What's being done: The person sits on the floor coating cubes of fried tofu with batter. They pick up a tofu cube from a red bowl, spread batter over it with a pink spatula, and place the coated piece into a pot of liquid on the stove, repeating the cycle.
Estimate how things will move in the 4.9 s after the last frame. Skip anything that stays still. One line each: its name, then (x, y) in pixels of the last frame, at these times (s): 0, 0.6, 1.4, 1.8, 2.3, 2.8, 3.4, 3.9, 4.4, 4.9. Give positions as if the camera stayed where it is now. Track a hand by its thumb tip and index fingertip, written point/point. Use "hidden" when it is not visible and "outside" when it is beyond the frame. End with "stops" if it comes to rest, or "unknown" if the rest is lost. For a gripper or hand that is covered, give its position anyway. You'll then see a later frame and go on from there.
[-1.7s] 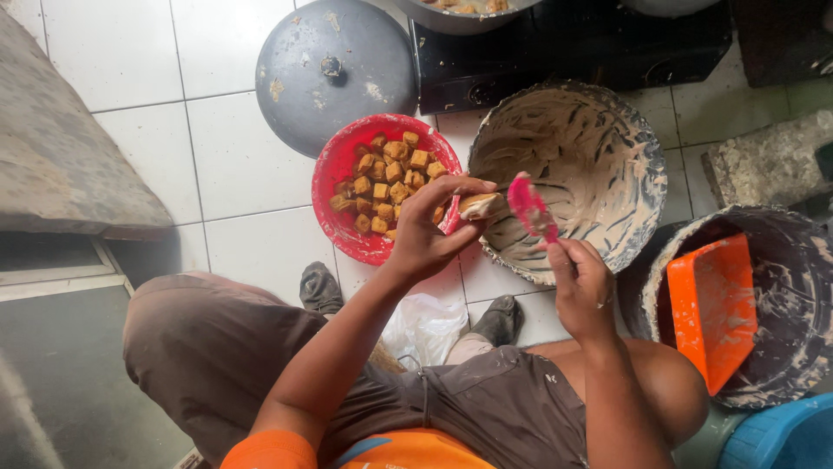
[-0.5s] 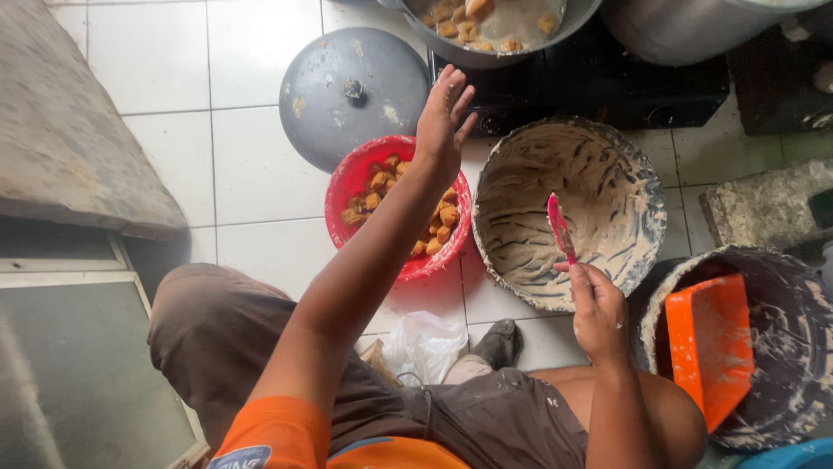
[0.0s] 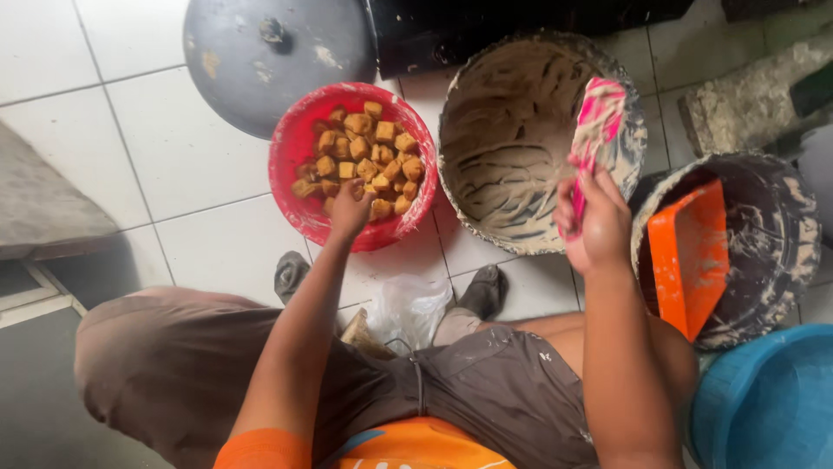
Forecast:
pink spatula: (592, 137) (482, 196) (534, 173) (551, 184) (581, 175) (557, 178) (533, 186) (522, 202) (523, 170) (545, 160)
fried tofu cube: hidden hidden (378, 190) (495, 225) (508, 215) (493, 195) (492, 177) (439, 170) (441, 160) hidden
left hand: (373, 188)/(361, 174) (355, 228)/(349, 213) (383, 186)/(383, 186) (484, 213)/(496, 211) (504, 218)/(505, 204) (479, 194)/(494, 194) (490, 207)/(479, 167) (451, 186)/(447, 152) (446, 185)/(426, 142) (359, 4)/outside
right hand: (582, 180)/(570, 170) (497, 210)/(491, 203) (527, 207)/(524, 206) (506, 239)/(511, 221) (529, 225)/(532, 216) (545, 212)/(528, 233) (544, 213)/(548, 208) (543, 221)/(552, 216) (544, 211)/(523, 217) (563, 199)/(536, 206)

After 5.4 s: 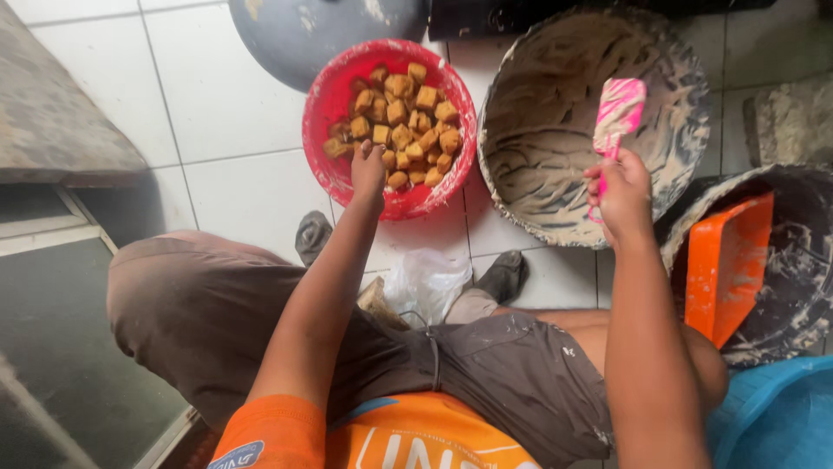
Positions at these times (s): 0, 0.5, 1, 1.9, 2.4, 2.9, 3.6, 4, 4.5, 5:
pink spatula: (613, 133) (600, 158) (605, 157) (623, 151) (653, 173) (620, 177) (627, 183) (632, 181) (680, 168) (715, 169)
fried tofu cube: hidden hidden (398, 188) (518, 151) (579, 206) (556, 164) (585, 161) (569, 133) (524, 132) hidden
left hand: (381, 139)/(368, 132) (396, 174)/(383, 162) (403, 185)/(385, 159) (503, 154)/(514, 135) (566, 197)/(583, 178) (560, 160)/(561, 163) (587, 198)/(586, 133) (552, 143)/(562, 114) (521, 157)/(520, 142) outside
right hand: (606, 161)/(599, 154) (592, 170)/(593, 166) (522, 144)/(521, 136) (587, 194)/(587, 194) (595, 218)/(589, 209) (615, 214)/(580, 225) (628, 212)/(639, 208) (636, 211)/(642, 206) (678, 206)/(633, 214) (711, 198)/(667, 207)

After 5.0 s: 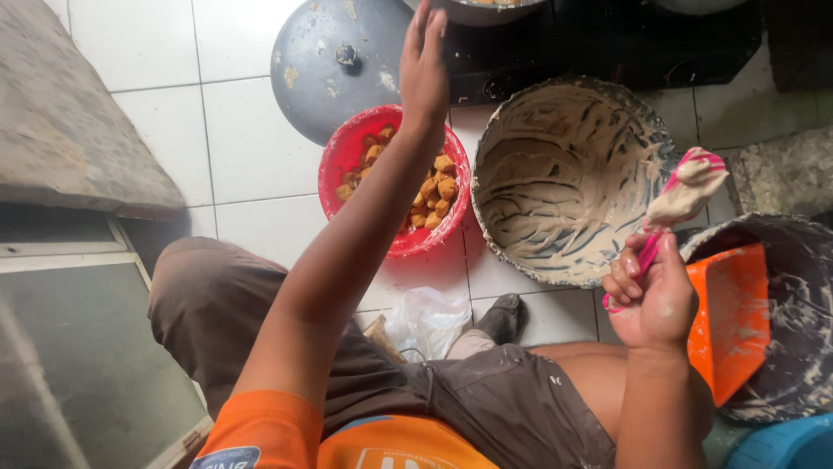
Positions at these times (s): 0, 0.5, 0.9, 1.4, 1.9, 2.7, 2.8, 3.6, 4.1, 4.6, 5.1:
pink spatula: (674, 208) (668, 225) (643, 214) (622, 186) (647, 197) (604, 206) (607, 205) (580, 224) (556, 226) (592, 203) (611, 194)
fried tofu cube: (405, 143) (405, 143) (400, 144) (480, 164) (555, 251) (579, 236) (588, 234) (528, 177) (535, 191) (472, 12) hidden
left hand: (436, 33)/(428, 16) (377, 200)/(373, 190) (411, 169)/(405, 139) (469, 187)/(479, 168) (563, 254)/(560, 236) (583, 255)/(569, 195) (583, 269)/(568, 187) (526, 182)/(543, 128) (527, 215)/(523, 150) (458, 57)/(436, 45) (401, 213)/(391, 196)
right hand: (675, 234)/(637, 243) (680, 241)/(643, 255) (660, 231)/(625, 248) (590, 228)/(593, 228) (587, 248)/(595, 239) (610, 250)/(588, 253) (609, 249)/(594, 250) (593, 248)/(599, 248) (575, 246)/(569, 252) (609, 240)/(592, 247) (605, 226)/(599, 227)

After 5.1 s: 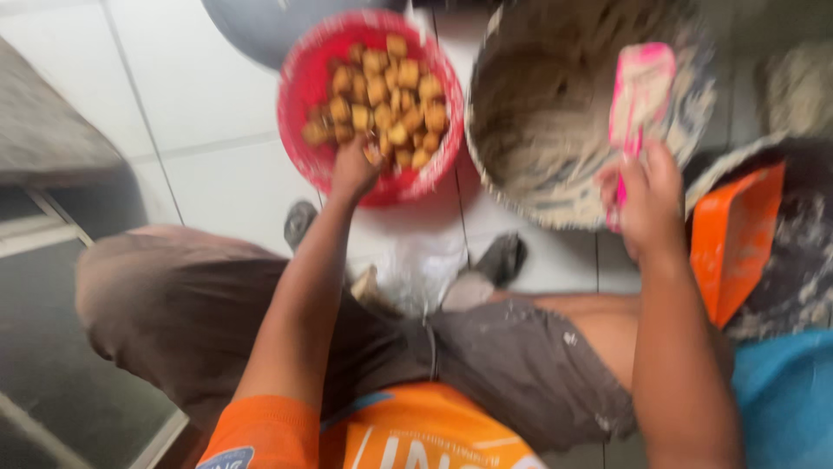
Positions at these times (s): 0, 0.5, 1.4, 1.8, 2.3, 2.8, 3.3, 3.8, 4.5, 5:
pink spatula: (635, 117) (519, 170) (637, 116) (657, 141) (687, 144) (660, 135) (579, 143) (593, 155) (572, 140) (606, 116)
fried tofu cube: hidden hidden (520, 155) (562, 178) (584, 194) (585, 196) (558, 140) (533, 136) (488, 112) hidden
left hand: (383, 146)/(369, 126) (381, 188)/(375, 172) (504, 157)/(524, 134) (565, 191)/(559, 164) (565, 197)/(570, 192) (558, 193)/(569, 191) (547, 162)/(556, 125) (549, 168)/(541, 121) (489, 137)/(491, 108) outside
right hand: (626, 158)/(617, 158) (531, 185)/(528, 176) (568, 181)/(578, 169) (576, 192)/(582, 188) (591, 207)/(607, 191) (594, 200)/(592, 189) (599, 191)/(572, 189) (602, 189)/(619, 182) (598, 183)/(593, 177) (617, 169)/(591, 169)

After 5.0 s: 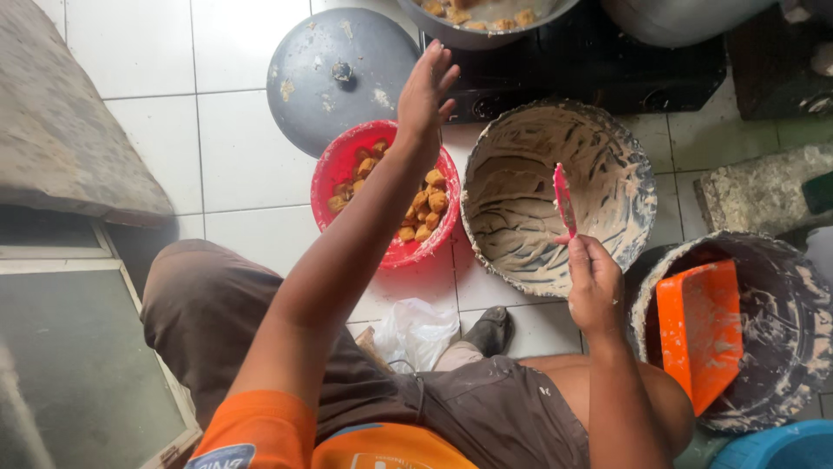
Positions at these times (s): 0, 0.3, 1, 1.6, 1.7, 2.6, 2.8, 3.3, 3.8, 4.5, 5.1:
pink spatula: (564, 202) (584, 198) (494, 233) (550, 198) (567, 200) (616, 216) (586, 221) (555, 222) (570, 233) (536, 226) (585, 218)
fried tofu cube: (378, 234) (378, 235) (377, 236) (430, 224) (442, 222) (543, 269) (518, 235) (536, 223) (522, 216) (535, 210) (466, 64)
left hand: (436, 68)/(439, 59) (405, 168)/(403, 158) (395, 255)/(388, 244) (401, 233)/(404, 219) (430, 233)/(443, 215) (530, 264)/(537, 256) (516, 228)/(517, 232) (534, 250)/(527, 184) (539, 229)/(528, 175) (532, 225)/(538, 150) (462, 100)/(433, 83)
right hand: (574, 240)/(557, 241) (574, 234)/(563, 234) (495, 235)/(494, 230) (549, 230)/(541, 229) (555, 236)/(553, 239) (559, 258)/(566, 249) (562, 258)/(547, 262) (566, 256)/(556, 255) (573, 259)/(584, 256) (549, 263)/(536, 268) (592, 245)/(564, 250)

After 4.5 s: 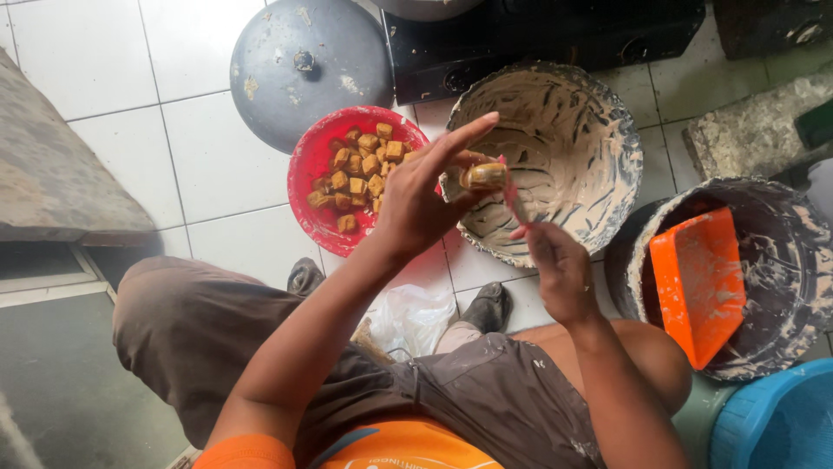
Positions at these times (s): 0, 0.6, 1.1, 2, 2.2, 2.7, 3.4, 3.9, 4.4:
pink spatula: (512, 195) (563, 181) (567, 168) (473, 215) (465, 198) (535, 175) (585, 186) (578, 190) (540, 193)
fried tofu cube: (484, 176) (425, 35) hidden hidden hidden hidden hidden hidden hidden
fried tofu cube: hidden hidden hidden hidden hidden (412, 165) (528, 238) (502, 213) (521, 188)
left hand: (499, 194)/(492, 113) (425, 73)/(395, 60) (376, 197)/(357, 180) (351, 213)/(354, 199) (356, 212)/(359, 201) (403, 188)/(406, 177) (511, 260)/(510, 238) (510, 201)/(512, 214) (521, 221)/(519, 175)
right hand: (528, 232)/(517, 239) (572, 207)/(545, 216) (567, 203)/(557, 201) (477, 222)/(474, 216) (473, 218)/(469, 213) (538, 214)/(530, 208) (545, 234)/(545, 227) (543, 234)/(533, 235) (555, 229)/(542, 228)

